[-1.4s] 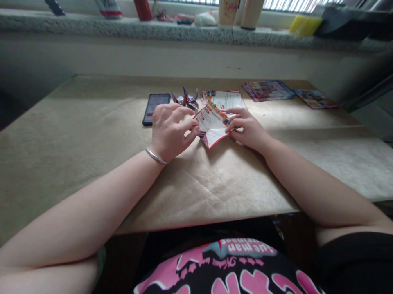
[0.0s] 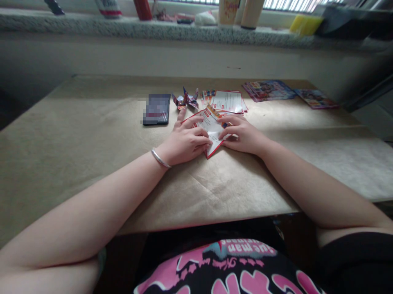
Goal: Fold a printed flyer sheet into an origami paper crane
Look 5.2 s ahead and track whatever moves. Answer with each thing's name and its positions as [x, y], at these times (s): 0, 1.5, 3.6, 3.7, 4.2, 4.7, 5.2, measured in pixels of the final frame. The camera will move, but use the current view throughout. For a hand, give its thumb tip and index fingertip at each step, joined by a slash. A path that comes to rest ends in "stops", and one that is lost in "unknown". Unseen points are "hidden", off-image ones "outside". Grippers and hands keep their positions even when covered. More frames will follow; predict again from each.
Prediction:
left hand: [208, 146]/[211, 147] [206, 140]/[210, 135] [215, 154]/[213, 141] [214, 152]/[211, 141] [209, 147]/[213, 115] [208, 141]/[209, 120] [211, 135]/[201, 131]
right hand: [221, 142]/[220, 141] [224, 115]/[233, 119] unknown

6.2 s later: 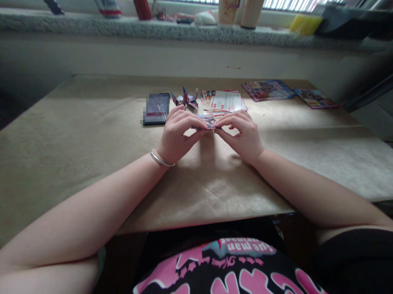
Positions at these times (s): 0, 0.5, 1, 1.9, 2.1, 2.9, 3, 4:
left hand: [209, 128]/[204, 129] [208, 131]/[204, 132] [208, 131]/[205, 132] [210, 132]/[205, 135] [209, 132]/[204, 135] [209, 132]/[202, 135] [208, 132]/[202, 135] [202, 135]/[203, 117]
right hand: [214, 130]/[215, 129] [213, 131]/[214, 134] [213, 131]/[214, 134] [214, 131]/[212, 133] [216, 130]/[214, 132] [219, 127]/[217, 129] [223, 124]/[220, 125] [223, 134]/[220, 133]

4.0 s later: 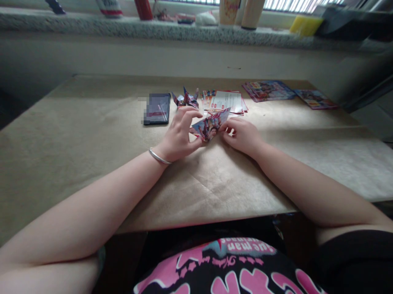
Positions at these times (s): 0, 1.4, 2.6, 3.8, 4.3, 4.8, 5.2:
printed flyer origami sheet: [210, 126] [212, 132] [210, 131] [211, 127] [210, 127] [211, 127] [211, 136]
left hand: [202, 135]/[204, 117] [203, 137]/[203, 135] [210, 144]/[206, 145] [211, 148]/[211, 144] [212, 149]/[212, 145] [209, 149]/[210, 144] [207, 147]/[218, 125]
right hand: [224, 134]/[221, 133] [222, 137]/[224, 110] [222, 141]/[218, 141] [220, 124]/[224, 113] [218, 122]/[222, 127] [218, 132]/[218, 128] [219, 135]/[219, 134]

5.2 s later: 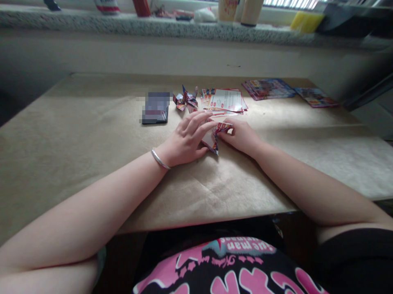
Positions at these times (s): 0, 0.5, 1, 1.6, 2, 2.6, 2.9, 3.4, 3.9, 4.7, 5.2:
printed flyer origami sheet: [211, 135] [209, 134] [210, 131] [208, 127] [207, 128] [206, 132] [208, 129] stops
left hand: [206, 146]/[217, 124] [206, 142]/[214, 112] [207, 139]/[211, 123] [208, 133]/[208, 122] [208, 130]/[200, 129] [211, 130]/[206, 130] [210, 128]/[204, 131] [211, 130]/[206, 132] [213, 132]/[205, 135] [209, 134]/[203, 138] [209, 134]/[201, 138]
right hand: [218, 134]/[219, 133] [220, 138]/[214, 136] [214, 138]/[212, 135] [213, 134]/[210, 130] [214, 131]/[210, 129] [214, 129]/[211, 131] [215, 128]/[213, 127] [211, 132]/[211, 134] [211, 133]/[214, 135] [212, 134]/[212, 136] [217, 132]/[215, 134]

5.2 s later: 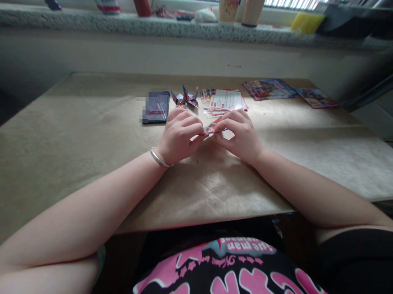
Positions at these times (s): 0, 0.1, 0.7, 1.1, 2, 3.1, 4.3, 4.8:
printed flyer origami sheet: [210, 129] [210, 129] [211, 126] [212, 121] [210, 127] [212, 131] [213, 133] [210, 134]
left hand: [210, 134]/[202, 138] [210, 134]/[201, 138] [208, 132]/[200, 135] [207, 131]/[202, 133] [204, 135]/[214, 118] [205, 130]/[202, 134] [213, 152]/[212, 136] [211, 151]/[210, 118]
right hand: [217, 133]/[215, 134] [218, 132]/[216, 134] [224, 131]/[220, 129] [225, 122]/[226, 115] [222, 126]/[223, 124] [225, 124]/[231, 121] [219, 131]/[224, 106] [221, 129]/[213, 124]

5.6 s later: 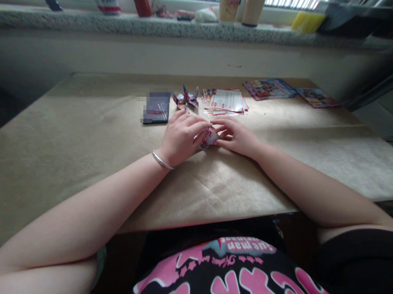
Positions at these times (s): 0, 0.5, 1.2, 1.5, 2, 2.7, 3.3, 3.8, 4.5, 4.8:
printed flyer origami sheet: [209, 137] [208, 140] [205, 135] [208, 129] [208, 128] [212, 127] [212, 125] [224, 105] [215, 118] [213, 119]
left hand: [207, 132]/[212, 128] [209, 130]/[213, 131] [211, 147]/[211, 123] [212, 139]/[211, 119] [212, 132]/[208, 124] [210, 130]/[206, 130] [208, 127]/[204, 128] [202, 131]/[195, 104] [204, 126]/[197, 105] [207, 128]/[204, 118]
right hand: [212, 144]/[207, 126] [211, 144]/[205, 128] [214, 142]/[207, 130] [214, 136]/[209, 128] [216, 131]/[212, 127] [214, 129]/[216, 130] [219, 127]/[221, 130] [235, 111]/[237, 112] [216, 128]/[216, 127] [215, 129]/[216, 129]

